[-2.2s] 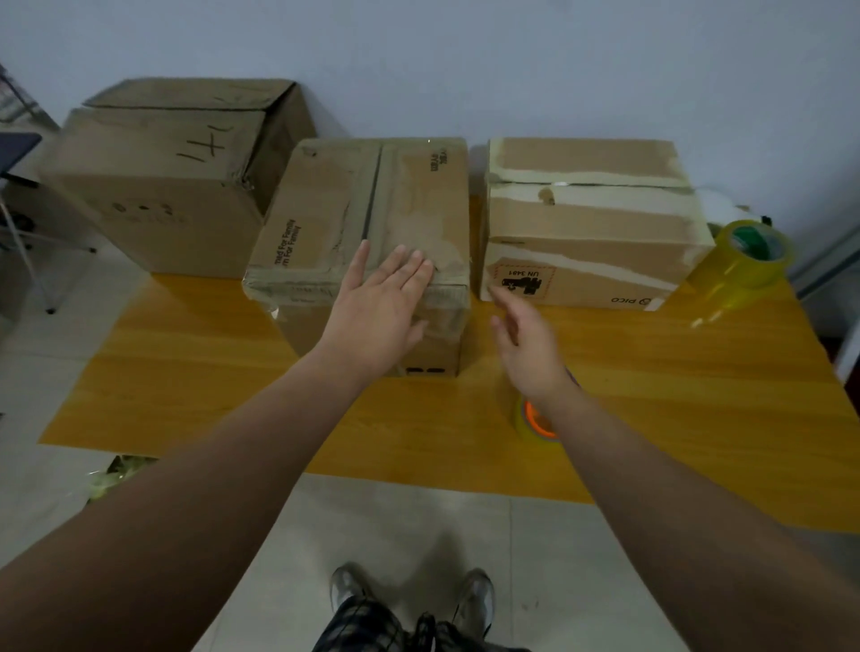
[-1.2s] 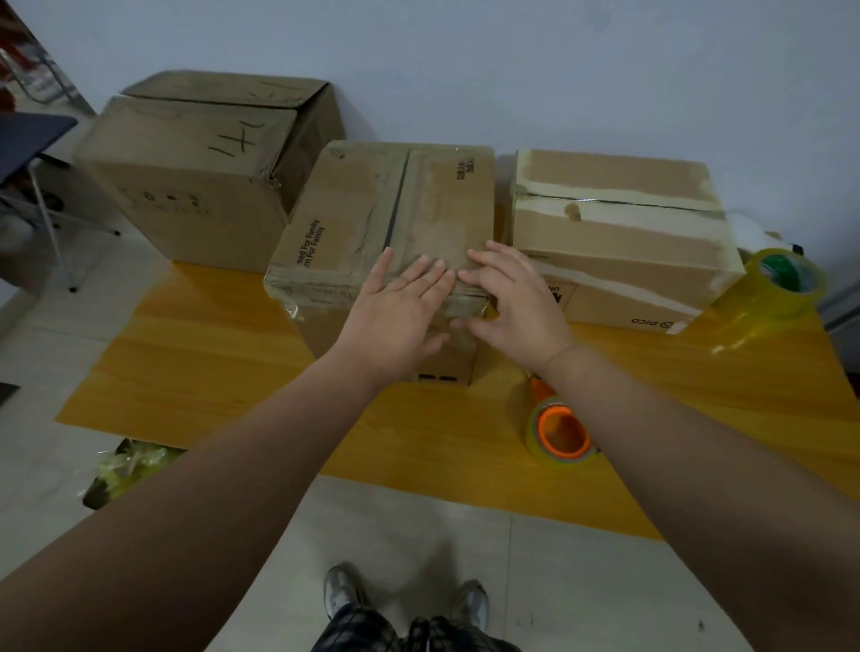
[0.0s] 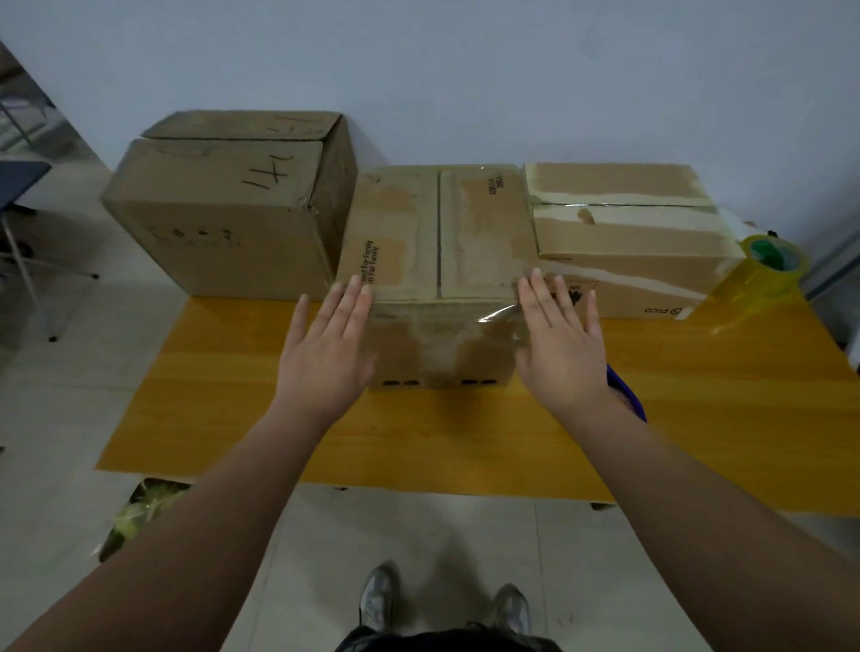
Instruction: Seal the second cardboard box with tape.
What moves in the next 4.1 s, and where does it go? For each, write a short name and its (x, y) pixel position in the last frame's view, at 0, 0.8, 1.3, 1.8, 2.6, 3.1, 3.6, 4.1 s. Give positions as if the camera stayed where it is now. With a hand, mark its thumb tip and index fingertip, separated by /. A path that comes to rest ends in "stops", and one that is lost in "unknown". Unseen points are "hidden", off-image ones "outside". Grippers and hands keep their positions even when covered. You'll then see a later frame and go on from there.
cardboard box with printed text: (438, 269) (438, 269) (438, 269) (438, 269) (438, 269) (438, 269) (439, 270) (399, 299)
left hand: (371, 348)/(363, 284) (367, 297)/(379, 277) (394, 293)/(380, 284) (490, 295)/(485, 248) (517, 291)/(501, 246) (479, 307)/(483, 255) (342, 299)/(361, 265) (419, 394)/(449, 368)
right hand: (521, 340)/(526, 272) (376, 303)/(409, 269) (425, 285)/(445, 257) (519, 276)/(510, 254) (528, 271)/(542, 228) (538, 252)/(531, 252) (540, 253)/(537, 270) (482, 298)/(540, 302)

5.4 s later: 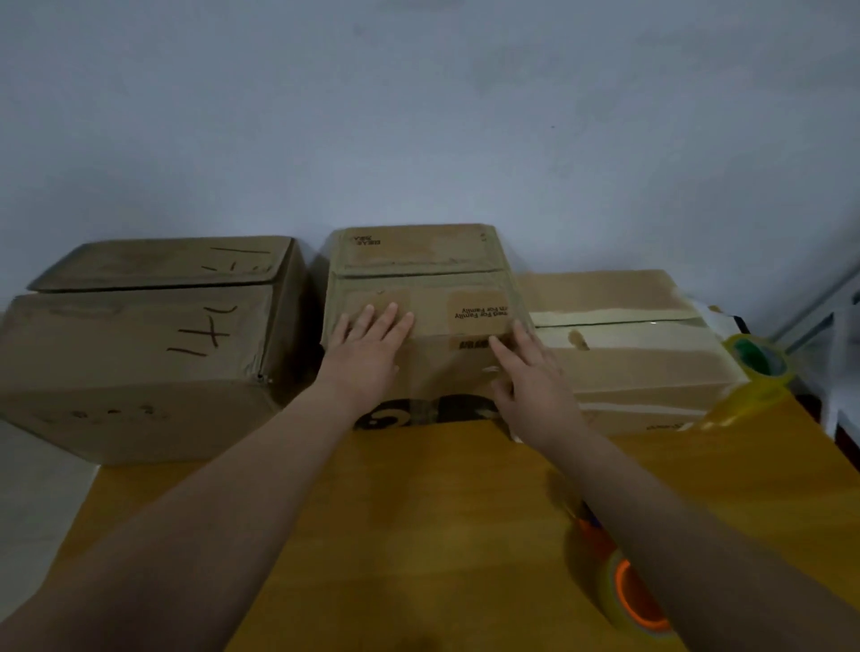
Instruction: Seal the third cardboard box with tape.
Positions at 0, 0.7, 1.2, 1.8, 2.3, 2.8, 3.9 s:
large cardboard box with handwriting: (161, 347) (161, 347) (154, 373) (133, 566) (318, 587) (311, 569) (315, 566)
orange and blue tape dispenser: (625, 575) (625, 575) (625, 575) (625, 575) (625, 575) (624, 568) (598, 413)
left hand: (395, 350)/(409, 300) (125, 400)/(113, 344) outside outside outside/(161, 636) outside/(543, 619) (648, 421)/(624, 449)
right hand: (494, 373)/(494, 327) (244, 381)/(231, 352) (180, 401)/(238, 366) (202, 637)/(259, 572) outside/(507, 606) (652, 629)/(651, 581) (647, 461)/(657, 394)

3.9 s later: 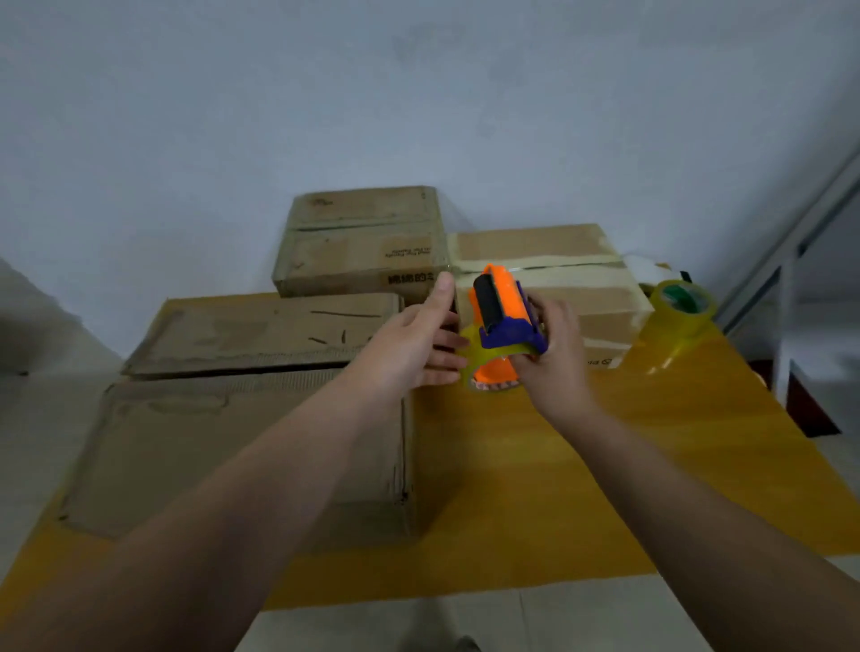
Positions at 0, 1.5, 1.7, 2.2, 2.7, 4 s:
orange and blue tape dispenser: (500, 329) (278, 360) stops
left hand: (450, 276)/(468, 321) (106, 371)/(49, 395) (116, 376)/(58, 406) (137, 379)/(147, 411) (126, 383)/(138, 399) (153, 393)/(166, 393)
right hand: (514, 349)/(519, 294) (181, 371)/(164, 319) (181, 371)/(165, 320) (183, 373)/(168, 321) (186, 373)/(168, 317) (190, 371)/(170, 313)

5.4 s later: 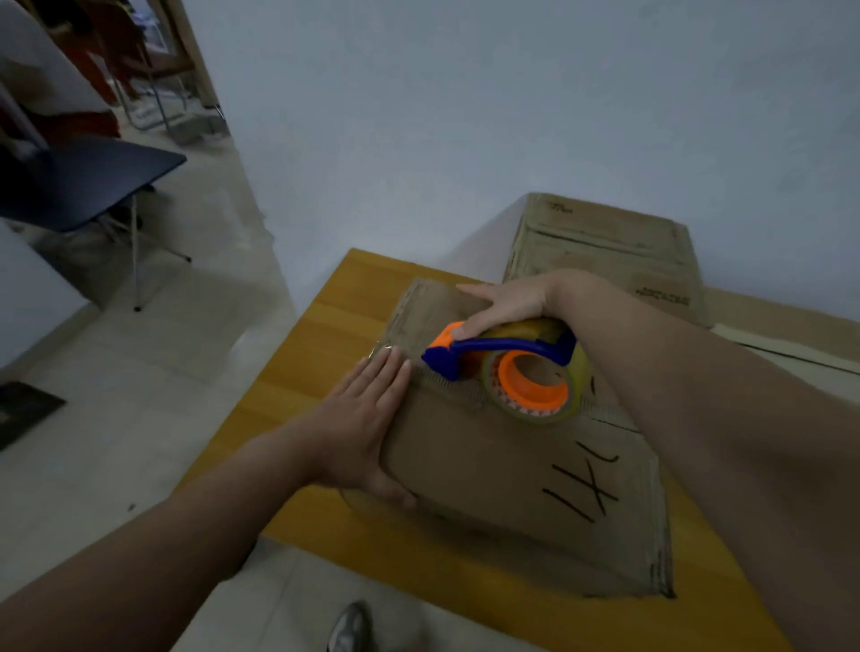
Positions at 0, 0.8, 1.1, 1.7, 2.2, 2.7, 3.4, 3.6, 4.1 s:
orange and blue tape dispenser: (513, 363) (507, 373) (507, 381) (627, 426) (632, 429) (650, 425) (819, 498) (816, 496) outside
left hand: (418, 504)/(410, 353) (427, 423)/(412, 325) (432, 425)/(410, 328) (427, 430)/(410, 331) (452, 403)/(428, 332) (553, 436)/(554, 349) (567, 441)/(549, 347) (649, 473)/(613, 366) (681, 476)/(666, 389)
right hand: (447, 335)/(451, 288) (440, 344)/(437, 314) (463, 375)/(452, 324) (575, 410)/(549, 369) (586, 405)/(551, 369) (586, 410)/(560, 362) (725, 461)/(686, 412) (724, 458)/(686, 413) (788, 495)/(748, 430)

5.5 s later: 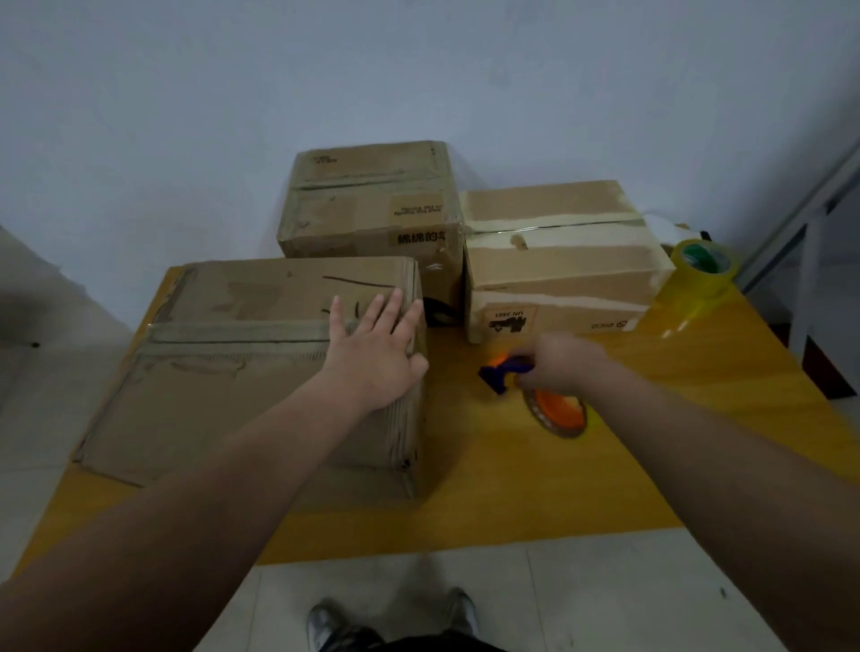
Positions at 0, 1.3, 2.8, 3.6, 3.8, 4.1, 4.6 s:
large cardboard box with handwriting: (262, 376) (262, 376) (222, 451) (210, 459) (203, 423) (199, 415) (199, 428)
orange and blue tape dispenser: (537, 390) (503, 421) stops
left hand: (425, 343)/(421, 291) (386, 344)/(391, 304) (177, 447)/(135, 371) (184, 471)/(182, 412) (189, 425)/(179, 366) (202, 414)/(188, 362) (424, 402)/(423, 378)
right hand: (514, 379)/(508, 364) (404, 316)/(398, 336) (289, 372)/(377, 331) (234, 464)/(286, 391) (217, 427)/(275, 358) (233, 403)/(286, 350) (514, 418)/(535, 394)

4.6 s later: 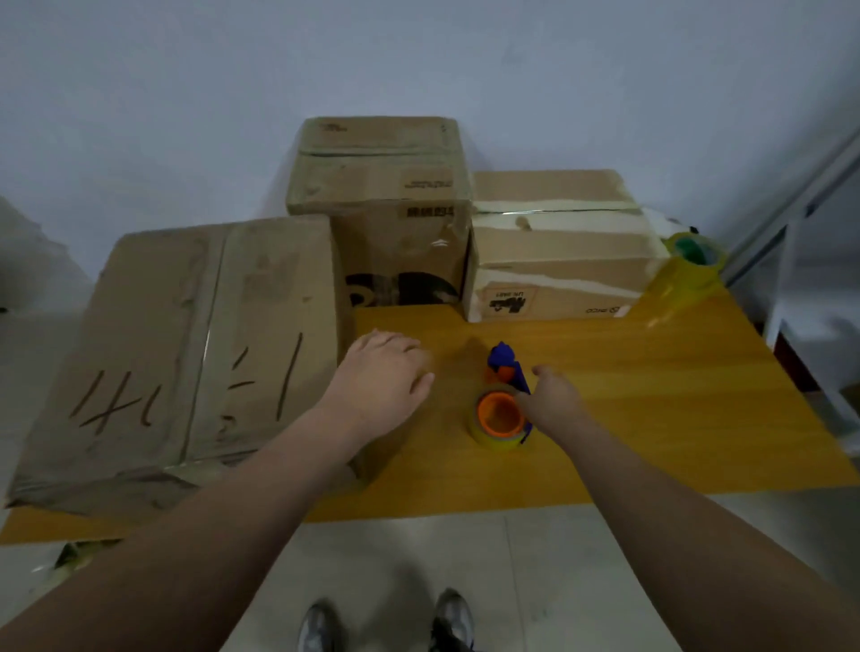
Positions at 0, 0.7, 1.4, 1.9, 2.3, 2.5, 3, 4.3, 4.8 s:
orange and blue tape dispenser: (501, 399) (470, 338) (284, 365) (165, 504) (86, 503) (73, 500) (68, 494) (79, 485) (71, 487)
left hand: (437, 367)/(433, 346) (397, 295)/(424, 336) (130, 354)/(146, 380) outside outside outside outside (83, 520)/(40, 469) (5, 513)/outside
right hand: (515, 391)/(534, 370) (474, 352)/(492, 286) (307, 385)/(287, 293) (148, 561)/(85, 420) (55, 526)/(14, 444) (32, 528)/(6, 445) (22, 523)/outside (38, 507)/(17, 435) (30, 513)/(9, 440)

